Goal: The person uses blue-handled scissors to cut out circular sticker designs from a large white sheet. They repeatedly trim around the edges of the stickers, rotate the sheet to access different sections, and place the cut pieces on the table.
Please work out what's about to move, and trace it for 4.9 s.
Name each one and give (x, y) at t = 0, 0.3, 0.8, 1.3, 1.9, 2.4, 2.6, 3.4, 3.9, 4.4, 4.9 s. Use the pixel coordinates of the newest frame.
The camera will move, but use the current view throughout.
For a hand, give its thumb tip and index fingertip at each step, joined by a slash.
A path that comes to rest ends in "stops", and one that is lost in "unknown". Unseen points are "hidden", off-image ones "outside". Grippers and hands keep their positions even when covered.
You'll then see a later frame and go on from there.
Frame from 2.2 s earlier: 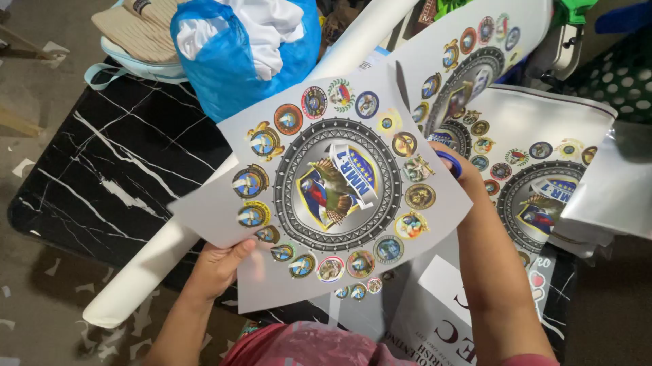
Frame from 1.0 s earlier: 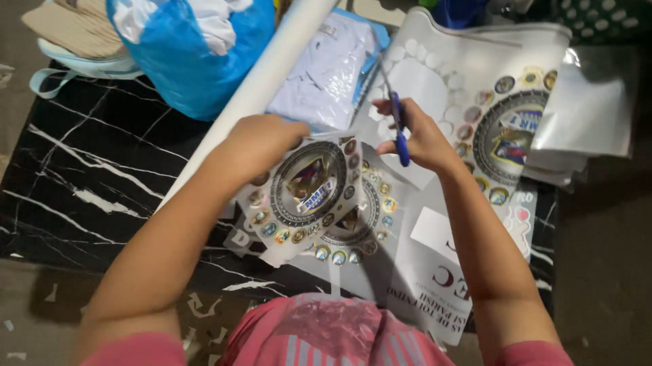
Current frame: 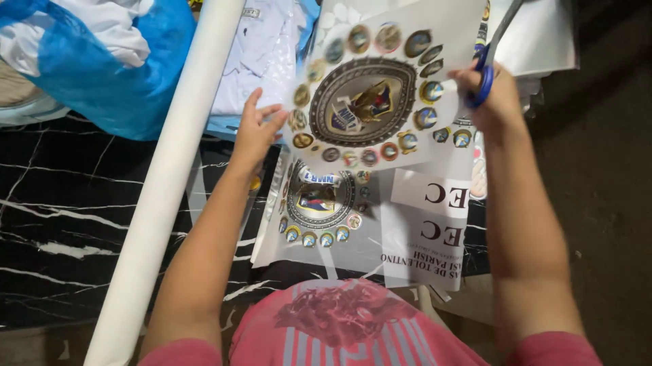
blue-handled scissors: (489, 56) (466, 81) (463, 76) (423, 92) (416, 143) (373, 188) (375, 181) (370, 184) (374, 181) (380, 176) (382, 175)
round NMR-1 sticker piece: (364, 102) (355, 103) (331, 83) (317, 119) (307, 134) (297, 104) (300, 113) (299, 117) (297, 126) (300, 130) (302, 140)
left hand: (288, 117)/(258, 89) (277, 112)/(281, 101) (250, 104)/(230, 67) (267, 140)/(263, 142) (247, 139)/(251, 138) (235, 139)/(238, 134) (237, 140)/(240, 135) (240, 145)/(242, 140) (235, 148)/(238, 143) (237, 151)/(241, 149) (235, 153)/(240, 148)
right hand: (462, 75)/(471, 69) (431, 100)/(441, 99) (431, 96)/(436, 90) (399, 116)/(410, 109) (400, 155)/(399, 158) (369, 217)/(353, 206) (381, 205)/(353, 195) (368, 199)/(357, 204) (375, 199)/(368, 208) (389, 193)/(372, 204) (395, 194)/(373, 201)

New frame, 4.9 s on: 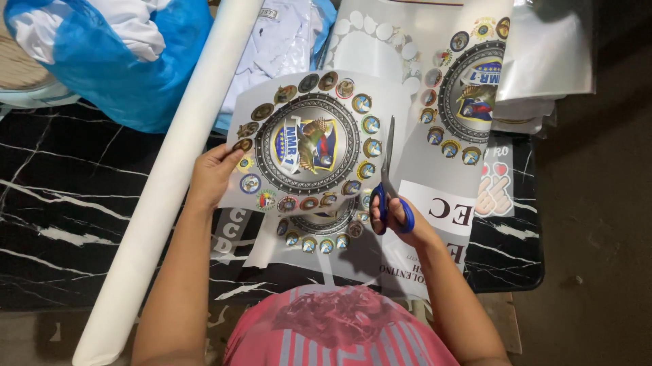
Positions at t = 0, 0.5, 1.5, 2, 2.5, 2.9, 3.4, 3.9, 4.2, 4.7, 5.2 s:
blue-handled scissors: (386, 181) (387, 181) (392, 185) (394, 182) (396, 184) (393, 185) (409, 139) (437, 115) stops
round NMR-1 sticker piece: (308, 143) (305, 147) (293, 156) (295, 164) (295, 171) (295, 176) (321, 190) (354, 153) (355, 154) (351, 137) (347, 131)
left hand: (240, 153)/(245, 149) (235, 144)/(241, 136) (220, 134)/(228, 127) (223, 138)/(232, 131) (229, 141)/(238, 137) (234, 143)/(242, 140) (278, 143)/(284, 139) (235, 119)/(285, 136) (301, 172)/(305, 156) (222, 140)/(287, 128) (300, 160)/(293, 140)
right hand: (399, 201)/(376, 207) (398, 202)/(376, 204) (405, 216)/(392, 216) (413, 217)/(398, 216) (419, 216)/(406, 217) (418, 217)/(402, 216) (406, 177)/(394, 160) (407, 131)/(409, 129) stops

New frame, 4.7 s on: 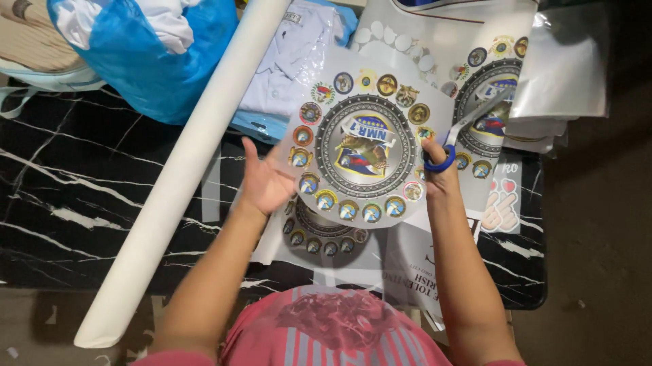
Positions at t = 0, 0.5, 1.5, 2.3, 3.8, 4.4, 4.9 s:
blue-handled scissors: (454, 130) (452, 131) (432, 128) (447, 131) (413, 179) (411, 182) (404, 189)
round NMR-1 sticker piece: (366, 145) (361, 138) (338, 133) (339, 124) (337, 122) (333, 119) (328, 122)
left hand: (242, 138)/(305, 132) (313, 163)/(308, 143) (302, 168)/(304, 158) (297, 160)/(302, 149) (290, 158)/(294, 146) (287, 156)/(295, 143) (279, 156)/(284, 143)
right hand: (425, 142)/(423, 138) (422, 145)/(418, 138) (403, 144)/(407, 139) (417, 147)/(419, 147) (421, 204)/(393, 201) (420, 206)/(395, 207) (399, 209)/(395, 214)

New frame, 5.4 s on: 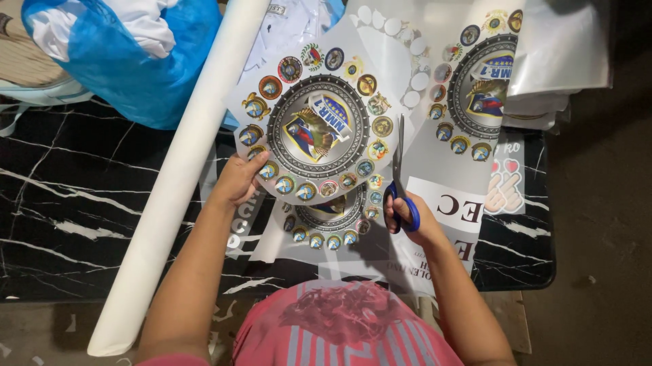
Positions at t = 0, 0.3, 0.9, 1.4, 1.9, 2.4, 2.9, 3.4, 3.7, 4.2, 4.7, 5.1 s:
blue-handled scissors: (397, 179) (397, 180) (398, 189) (398, 188) (396, 183) (397, 182) (399, 184) (401, 183) (403, 179) (413, 183) (410, 183) (402, 147)
round NMR-1 sticker piece: (318, 127) (320, 133) (310, 139) (312, 150) (314, 155) (314, 160) (315, 166) (314, 168) (315, 171) (309, 174) (308, 181) (323, 204)
left hand: (266, 155)/(271, 145) (266, 156)/(271, 147) (253, 152)/(260, 143) (254, 156)/(262, 147) (259, 156)/(266, 144) (262, 152)/(269, 145) (262, 153)/(269, 145) (263, 152)/(270, 143) (265, 154)/(272, 147) (261, 154)/(269, 145) (264, 156)/(274, 148) (296, 170)/(306, 166)
right hand: (399, 201)/(390, 206) (404, 201)/(386, 206) (411, 213)/(394, 217) (400, 214)/(395, 216) (402, 208)/(391, 211) (408, 207)/(391, 209) (414, 211)/(394, 211) (411, 214)/(400, 212) (420, 210)/(399, 207) (433, 216)/(421, 211) (428, 215)/(425, 212) (391, 187)/(394, 164)

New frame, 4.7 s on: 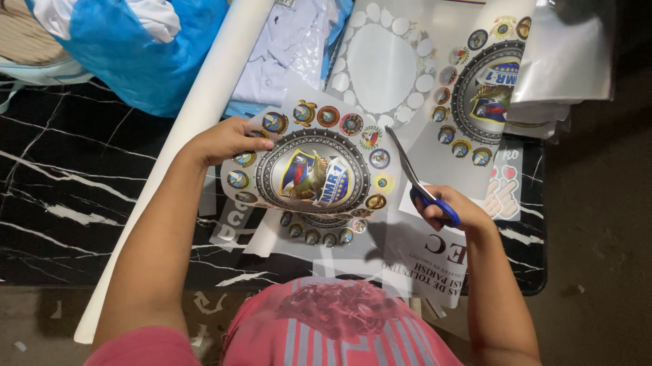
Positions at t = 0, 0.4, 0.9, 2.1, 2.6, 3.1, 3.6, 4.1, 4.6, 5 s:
blue-handled scissors: (415, 182) (409, 145) (441, 138) (374, 186) (376, 178) (378, 179) (379, 175) (388, 175) (400, 171) (390, 184)
round NMR-1 sticker piece: (313, 175) (326, 199) (348, 143) (312, 127) (312, 130) (314, 129) (316, 133) (314, 139) (318, 141) (334, 136)
left hand: (271, 146)/(280, 140) (302, 163)/(312, 160) (259, 144)/(289, 148) (312, 179)/(318, 174) (310, 182)/(315, 177) (309, 182)/(317, 179) (306, 186)/(312, 184) (302, 190)/(309, 187) (301, 192)/(309, 189) (314, 189)/(321, 184)
right hand: (431, 214)/(427, 212) (396, 185)/(399, 163) (413, 154)/(413, 153) (383, 196)/(360, 206) (384, 185)/(368, 198) (379, 192)/(371, 203) (382, 187)/(371, 199) (393, 188)/(386, 200) (414, 188)/(405, 198) (386, 178)/(375, 187)

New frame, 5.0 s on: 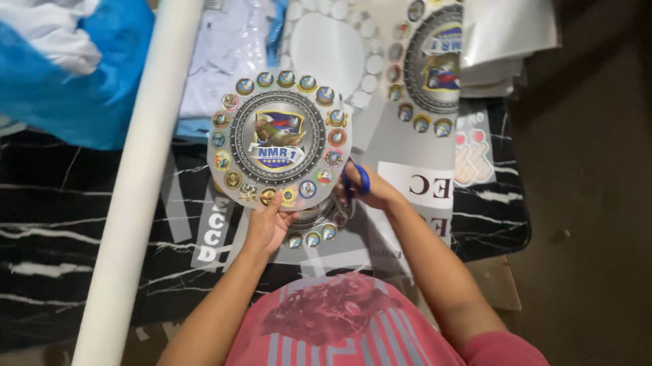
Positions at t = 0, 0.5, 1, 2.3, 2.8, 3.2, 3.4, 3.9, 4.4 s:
blue-handled scissors: (351, 173) (360, 140) (392, 138) (486, 159) (514, 132) (379, 132) (389, 129) (465, 134) (538, 73)
round NMR-1 sticker piece: (278, 138) (287, 140) (324, 138) (506, 145) (477, 143) stops
large printed sticker sheet: (389, 140) (389, 140) (389, 140) (389, 140) (389, 140) (368, 128) (367, 126) (363, 137) (402, 114)
left hand: (276, 194)/(284, 187) (286, 193)/(295, 186) (312, 200)/(310, 185) (470, 186)/(464, 179) (331, 138)/(334, 130) (323, 131)/(325, 120) (324, 97)/(332, 76) (205, 105)/(179, 90) (243, 128)/(234, 123)
right hand: (345, 167)/(339, 179) (363, 145)/(344, 160) (370, 155)/(371, 137) (477, 173)/(498, 166) (467, 138)/(483, 138) (356, 147)/(365, 138) (364, 139)/(374, 130) (434, 144)/(468, 139) (509, 95)/(523, 91)

